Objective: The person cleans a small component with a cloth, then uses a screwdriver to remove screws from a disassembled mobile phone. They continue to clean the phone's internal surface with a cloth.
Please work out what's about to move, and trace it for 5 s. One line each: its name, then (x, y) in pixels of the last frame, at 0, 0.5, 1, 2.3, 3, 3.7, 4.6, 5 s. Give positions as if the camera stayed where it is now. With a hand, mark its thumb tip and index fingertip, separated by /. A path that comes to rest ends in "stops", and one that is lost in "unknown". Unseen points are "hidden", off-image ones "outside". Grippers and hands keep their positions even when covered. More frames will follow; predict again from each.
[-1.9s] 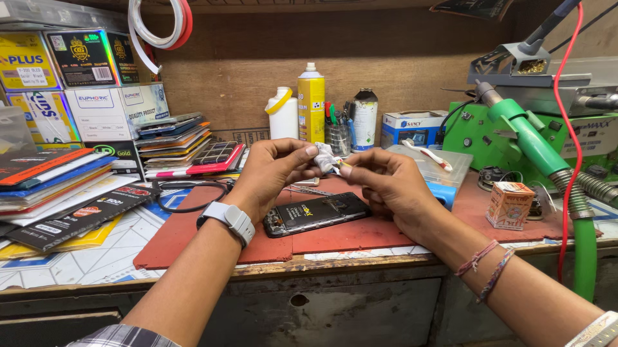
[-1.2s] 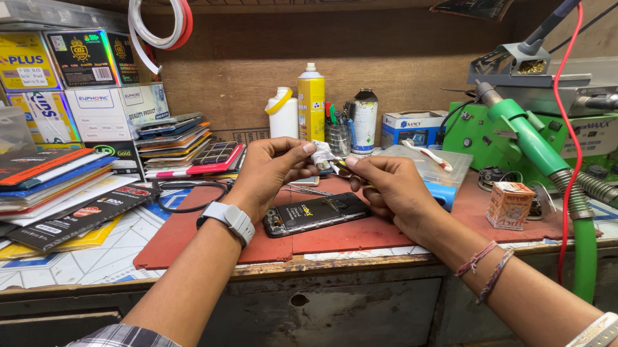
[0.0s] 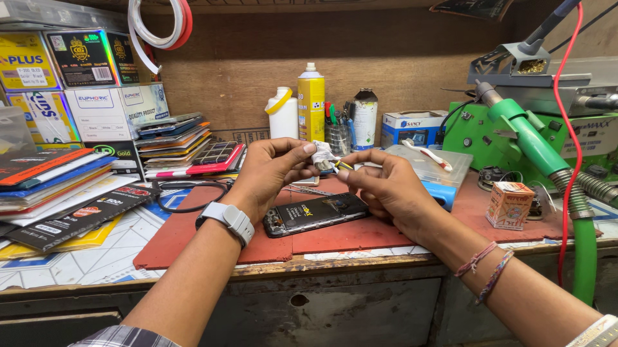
crumpled white cleaning cloth: (323, 157) (298, 145) (327, 156) (310, 134) (339, 154) (332, 150) (339, 148) (328, 130)
yellow and black screwdriver: (346, 167) (359, 157) (355, 178) (350, 150) (352, 148) (354, 146) (352, 151) (351, 153)
left hand: (310, 146)/(316, 151) (284, 136)/(290, 136) (313, 143)/(320, 139) (291, 126)/(296, 119) (313, 138)/(319, 134) (311, 137)/(317, 134) (314, 142)/(320, 137) (314, 143)/(320, 140)
right hand: (348, 174)/(348, 172) (366, 149)/(352, 171) (351, 156)/(335, 181) (354, 161)/(356, 162) (353, 162)/(353, 154) (356, 156)/(353, 151) (353, 163)/(350, 163) (350, 161)/(353, 156)

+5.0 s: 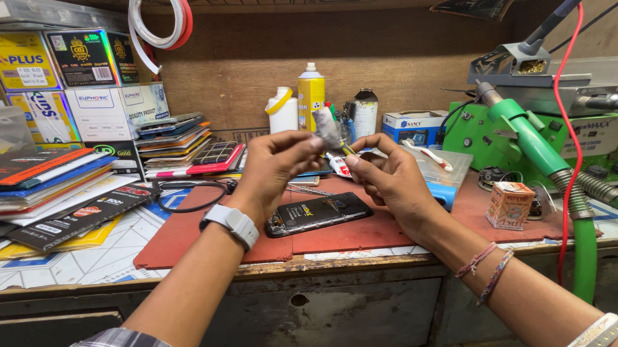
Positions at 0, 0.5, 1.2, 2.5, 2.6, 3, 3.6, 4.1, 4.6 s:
crumpled white cleaning cloth: (327, 129) (318, 133) (333, 141) (317, 133) (319, 136) (308, 124) (317, 136) (321, 138) (310, 138)
yellow and black screwdriver: (351, 152) (349, 153) (361, 150) (344, 161) (340, 160) (341, 157) (350, 167) (344, 157) (342, 158)
left hand: (314, 143)/(320, 139) (311, 139)/(318, 138) (316, 142)/(322, 145) (312, 138)/(315, 141) (312, 143)/(311, 146) (301, 128)/(293, 138) (309, 140)/(298, 150) (314, 139)/(307, 144) (301, 132)/(293, 152)
right hand: (350, 160)/(352, 155) (353, 162)/(358, 157) (363, 156)/(348, 173) (347, 167)/(352, 168) (351, 164)/(350, 169) (349, 162)/(344, 162) (357, 158)/(347, 168) (350, 164)/(350, 163) (348, 169)/(349, 165)

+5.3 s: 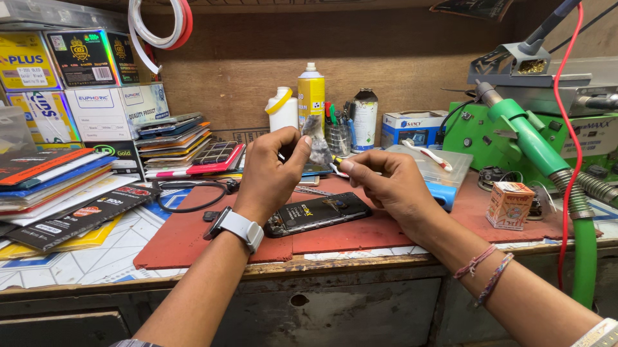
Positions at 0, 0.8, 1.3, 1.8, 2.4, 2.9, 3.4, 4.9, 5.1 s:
crumpled white cleaning cloth: (316, 145) (314, 144) (317, 147) (317, 146) (284, 128) (240, 189) stops
yellow and black screwdriver: (339, 163) (337, 162) (342, 165) (346, 166) (343, 161) (354, 171) (355, 168) (374, 155) (372, 157)
left hand: (309, 139)/(297, 156) (306, 139)/(294, 160) (308, 141)/(297, 162) (309, 142)/(300, 163) (276, 129)/(272, 141) (283, 185)/(283, 177) (305, 233)/(295, 201) (346, 188)/(348, 184) (338, 190)/(336, 183)
right hand: (348, 166)/(348, 180) (349, 165)/(345, 174) (347, 153)/(351, 182) (354, 174)/(354, 173) (359, 153)/(361, 169) (349, 176)/(350, 169) (362, 157)/(367, 150) (371, 157)/(383, 114) (369, 161)/(378, 117)

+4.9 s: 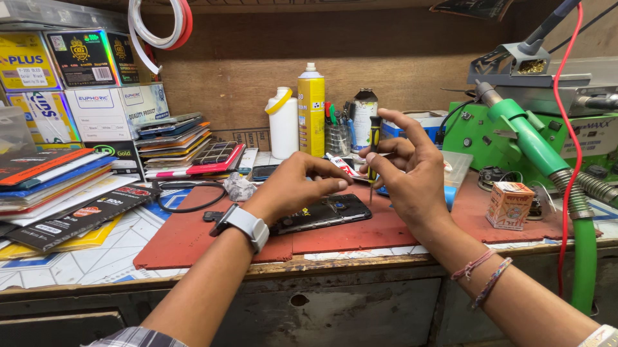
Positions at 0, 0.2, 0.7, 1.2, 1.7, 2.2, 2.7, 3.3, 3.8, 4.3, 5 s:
yellow and black screwdriver: (373, 154) (371, 156) (370, 158) (367, 158) (360, 159) (375, 153) (372, 158) (367, 158) (370, 157) (367, 158) (372, 158)
left hand: (345, 187)/(347, 183) (337, 189)/(335, 182) (331, 226)/(329, 192) (329, 225)/(325, 194) (340, 191)/(338, 184) (340, 227)/(332, 191) (339, 226)/(331, 194) (358, 194)/(362, 190) (368, 200)/(360, 201) stops
right hand: (370, 156)/(382, 113) (368, 160)/(377, 116) (368, 161)/(378, 119) (368, 158)/(371, 119) (358, 163)/(371, 125) (374, 149)/(381, 119) (373, 155)/(377, 129) (370, 156)/(364, 143) (358, 160)/(366, 140) (362, 154)/(373, 121) (369, 147)/(369, 114)

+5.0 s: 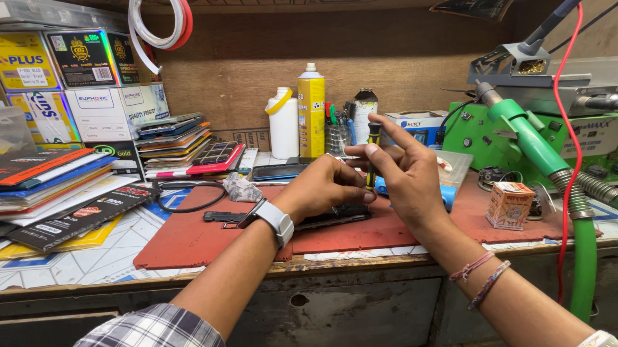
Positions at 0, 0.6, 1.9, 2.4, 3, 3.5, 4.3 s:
left hand: (371, 200)/(363, 200) (370, 201)/(358, 202) (363, 186)/(362, 184) (339, 173)/(345, 170) (343, 180)/(346, 176) (346, 181)/(349, 178) (364, 190)/(365, 189)
right hand: (370, 147)/(370, 114) (364, 152)/(369, 125) (374, 156)/(369, 141) (379, 146)/(380, 133) (372, 151)/(371, 140) (369, 153)/(370, 140) (360, 160)/(365, 145)

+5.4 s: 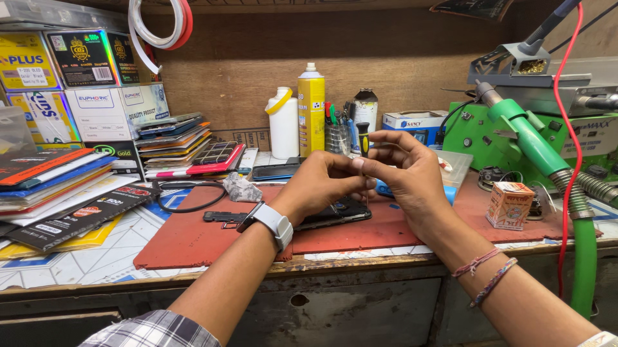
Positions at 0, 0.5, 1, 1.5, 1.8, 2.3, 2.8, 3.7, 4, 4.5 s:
yellow and black screwdriver: (365, 155) (361, 155) (362, 153) (354, 153) (355, 152) (356, 153) (354, 153) (341, 133) (307, 125) (364, 158)
left hand: (367, 180)/(371, 181) (369, 180)/(368, 181) (369, 177)/(368, 175) (355, 174)/(358, 172) (357, 174)/(362, 175) (359, 176)/(363, 175) (354, 179)/(359, 175) (344, 153)/(345, 149) (317, 136)/(320, 141) (357, 173)/(358, 160)
right hand: (363, 164)/(370, 140) (368, 156)/(369, 139) (365, 159)/(371, 135) (363, 164)/(362, 144) (363, 162)/(361, 149) (364, 163)/(361, 152) (361, 165)/(357, 155) (373, 146)/(366, 144) (371, 175)/(356, 163) (359, 160)/(355, 161)

